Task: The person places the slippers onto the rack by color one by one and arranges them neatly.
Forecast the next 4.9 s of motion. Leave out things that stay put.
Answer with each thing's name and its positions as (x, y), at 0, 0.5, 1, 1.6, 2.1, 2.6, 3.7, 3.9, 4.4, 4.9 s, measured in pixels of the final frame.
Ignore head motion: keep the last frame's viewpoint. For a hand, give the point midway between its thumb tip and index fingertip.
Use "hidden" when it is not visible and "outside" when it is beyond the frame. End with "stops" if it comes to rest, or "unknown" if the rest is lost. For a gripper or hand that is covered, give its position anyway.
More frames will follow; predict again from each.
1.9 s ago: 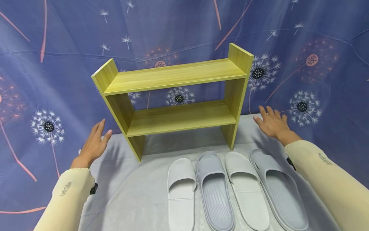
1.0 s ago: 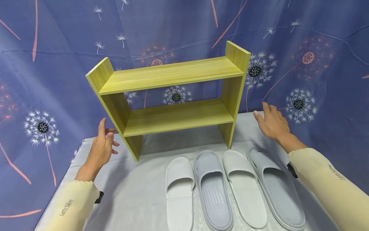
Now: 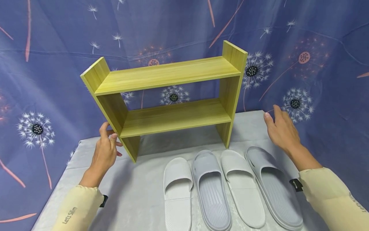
right hand: (276, 107) (282, 117) (286, 127) (295, 145) (295, 154) (297, 162) unknown

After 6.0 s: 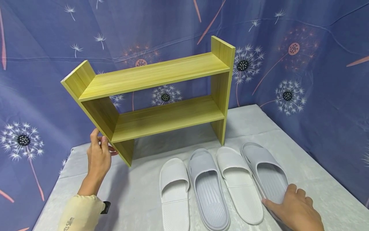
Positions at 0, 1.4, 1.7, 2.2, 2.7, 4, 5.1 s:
blue-gray slipper: (270, 181) (276, 163) (275, 157) (277, 135) (275, 107) (227, 68) (198, 61)
right hand: (282, 198) (291, 182) (292, 175) (295, 155) (294, 129) (249, 90) (216, 73)

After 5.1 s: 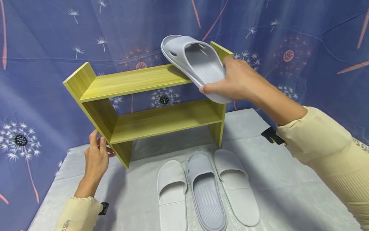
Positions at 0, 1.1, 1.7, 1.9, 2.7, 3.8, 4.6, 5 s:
right hand: (215, 77) (207, 77) (205, 73) (203, 73) (213, 68) (228, 103) (217, 144) (215, 159)

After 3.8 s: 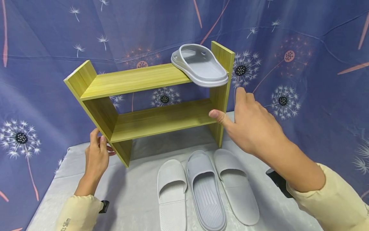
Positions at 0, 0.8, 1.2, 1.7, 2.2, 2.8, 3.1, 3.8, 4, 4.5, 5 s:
right hand: (229, 102) (218, 143) (216, 158) (214, 170) (212, 185) (212, 197) (211, 200) (210, 206) (211, 204) (214, 202) (217, 197)

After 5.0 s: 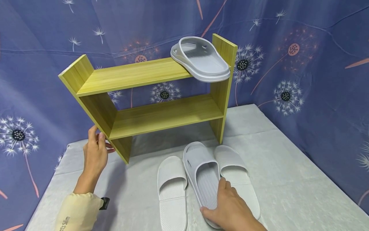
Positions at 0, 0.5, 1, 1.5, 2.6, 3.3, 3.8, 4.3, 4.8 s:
blue-gray slipper: (205, 182) (204, 177) (201, 172) (198, 163) (181, 118) (169, 83) (159, 67) (156, 64) (153, 60)
right hand: (217, 195) (215, 190) (216, 185) (214, 177) (202, 143) (190, 106) (176, 84) (168, 77) (160, 71)

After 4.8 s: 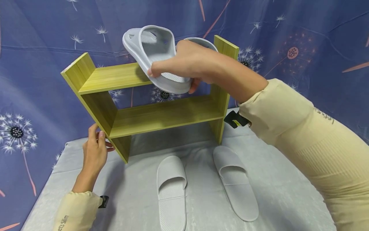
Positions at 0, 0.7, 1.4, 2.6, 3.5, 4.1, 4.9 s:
blue-gray slipper: (157, 59) (152, 61) (150, 68) (153, 72) stops
right hand: (163, 71) (156, 72) (153, 77) (148, 65) (157, 53) (173, 71) (206, 99)

